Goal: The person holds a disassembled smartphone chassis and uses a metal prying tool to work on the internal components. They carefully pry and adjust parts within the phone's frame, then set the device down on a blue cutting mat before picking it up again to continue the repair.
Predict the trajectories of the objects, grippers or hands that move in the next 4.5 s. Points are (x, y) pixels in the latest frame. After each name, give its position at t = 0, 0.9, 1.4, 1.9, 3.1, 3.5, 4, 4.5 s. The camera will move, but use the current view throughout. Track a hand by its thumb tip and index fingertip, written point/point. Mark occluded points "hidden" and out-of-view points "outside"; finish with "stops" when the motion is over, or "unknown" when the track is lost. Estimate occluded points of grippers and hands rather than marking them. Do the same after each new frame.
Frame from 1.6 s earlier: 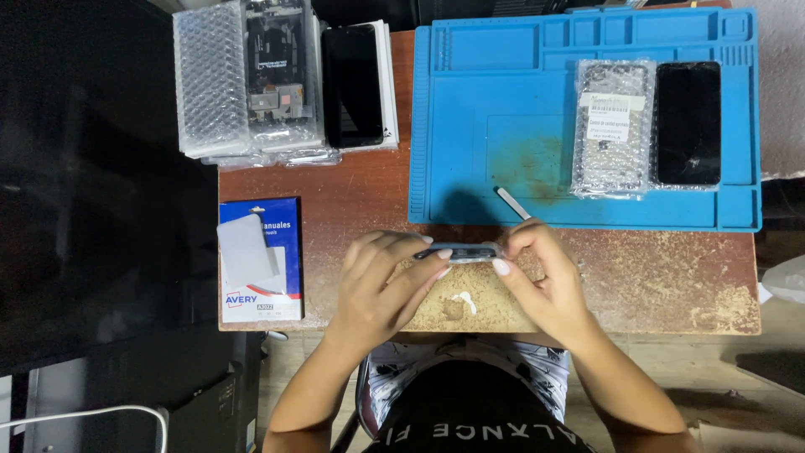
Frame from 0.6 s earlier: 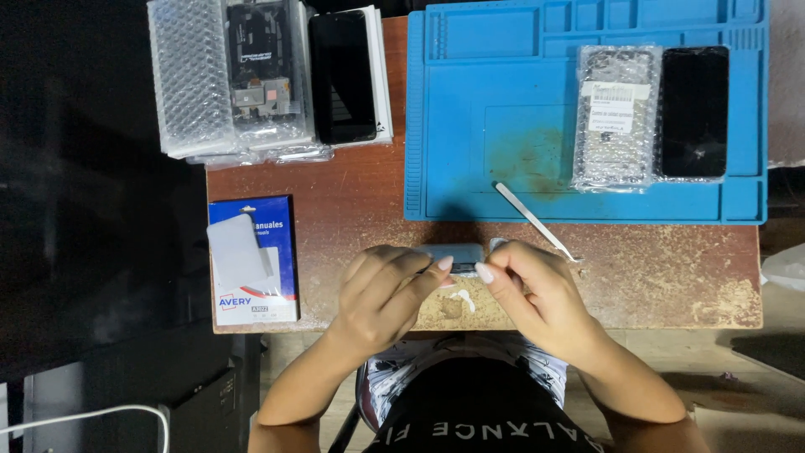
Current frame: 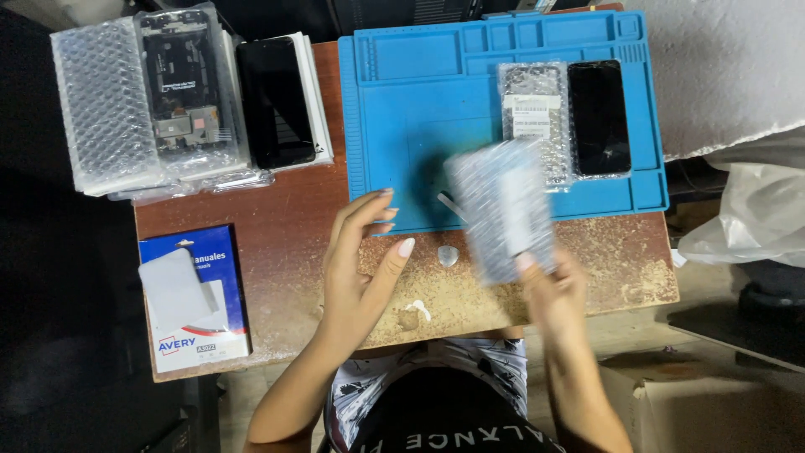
bubble-wrapped phone part with handwritten label: (503, 211) (600, 124) (583, 137) stops
smartphone chassis with black screen: (277, 102) (277, 102) (270, 95) (289, 107) (450, 286) (374, 274) (362, 286) (395, 306)
left hand: (404, 241)/(388, 196) (291, 224)/(297, 202) (326, 125)/(280, 106) (311, 162)/(284, 122) (436, 323)/(409, 275) (354, 284)/(361, 268) (354, 294)/(358, 275) (388, 306)/(391, 279)
right hand: (517, 248)/(528, 247) (641, 167)/(646, 178) (531, 223)/(526, 233) (524, 234)/(524, 250) (475, 279)/(472, 283) (414, 329)/(415, 307) (443, 266)/(462, 253) (439, 270)/(457, 265)

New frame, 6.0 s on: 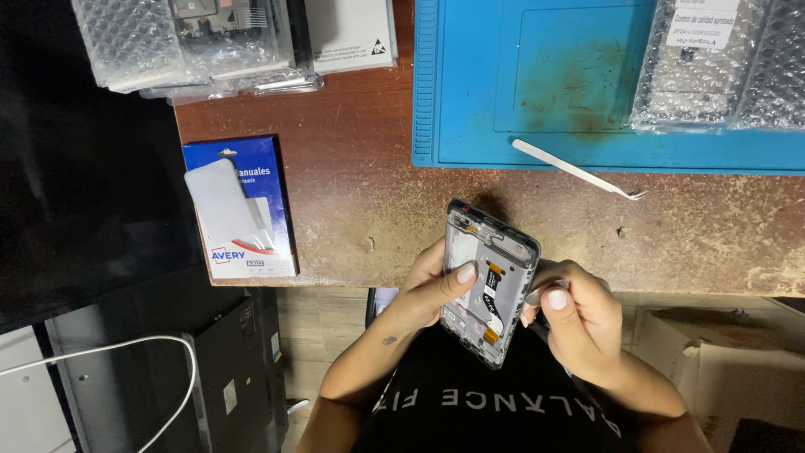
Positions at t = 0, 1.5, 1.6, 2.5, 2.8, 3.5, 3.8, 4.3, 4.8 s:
smartphone chassis with black screen: (487, 283) (457, 282) (463, 287) (453, 290) (454, 295) (460, 300) (461, 296) (468, 314) (473, 314)
small metal prying pick: (543, 293) (510, 300) (524, 296) (514, 275) (515, 269) (525, 274) (528, 280) (565, 299) (543, 302)
left hand: (471, 269)/(488, 243) (476, 288)/(464, 274) (481, 288)/(469, 277) (480, 273)/(474, 260) (482, 279)/(475, 264) (487, 291)/(479, 278) (493, 285)/(484, 272) (494, 304)/(487, 293) (495, 309)/(488, 294)
right hand: (553, 292)/(528, 297) (504, 303)/(505, 303) (515, 299)/(514, 299) (510, 277)/(503, 279) (511, 273)/(507, 275) (516, 273)/(512, 280) (518, 280)/(514, 282) (554, 298)/(541, 310) (531, 302)/(530, 303)

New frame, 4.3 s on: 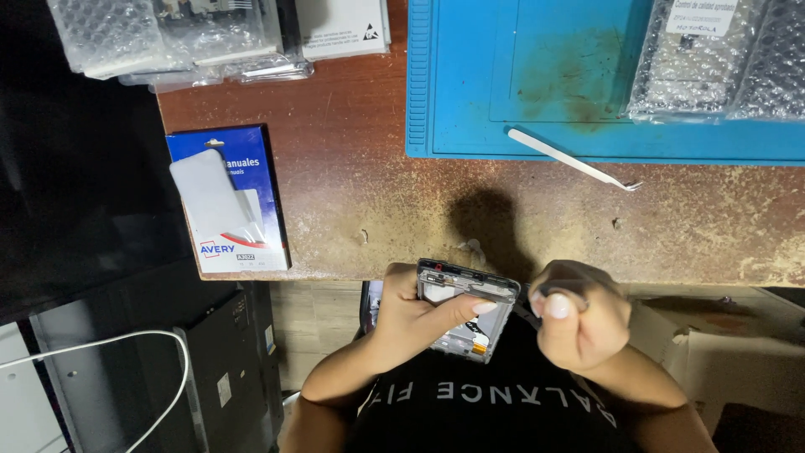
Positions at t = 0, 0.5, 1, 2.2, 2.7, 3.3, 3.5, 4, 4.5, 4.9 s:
smartphone chassis with black screen: (465, 310) (470, 310) (465, 305) (472, 315) (475, 315) (473, 313) (485, 321) (477, 321) (483, 321) (476, 324)
small metal prying pick: (563, 294) (542, 298) (540, 296) (572, 304) (553, 317) (553, 307) (559, 309) (554, 313) (553, 306) (573, 316)
left hand: (492, 299)/(484, 289) (492, 304)/(485, 289) (495, 300)/(467, 302) (487, 323)/(477, 308) (489, 320)/(460, 316) (487, 315)/(484, 305) (504, 325)/(485, 324) (495, 323)/(486, 316) (501, 327)/(487, 320) (494, 327)/(496, 308)
right hand: (552, 294)/(539, 305) (529, 298)/(527, 299) (529, 295)/(527, 296) (565, 305)/(570, 314) (550, 317)/(557, 323) (547, 312)/(527, 295) (546, 306)/(518, 284) (543, 315)/(528, 299) (543, 307)/(532, 298) (562, 318)/(556, 318)

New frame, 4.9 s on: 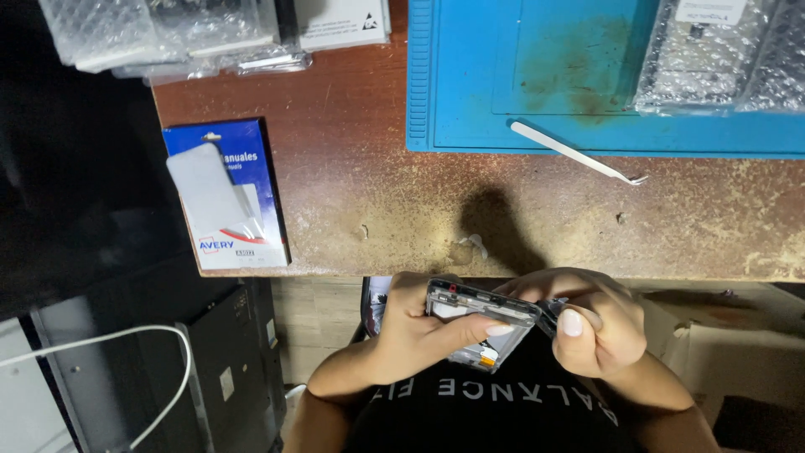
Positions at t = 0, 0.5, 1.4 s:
right hand: (569, 315)/(561, 315) (560, 327)/(536, 311) (563, 324)/(535, 302)

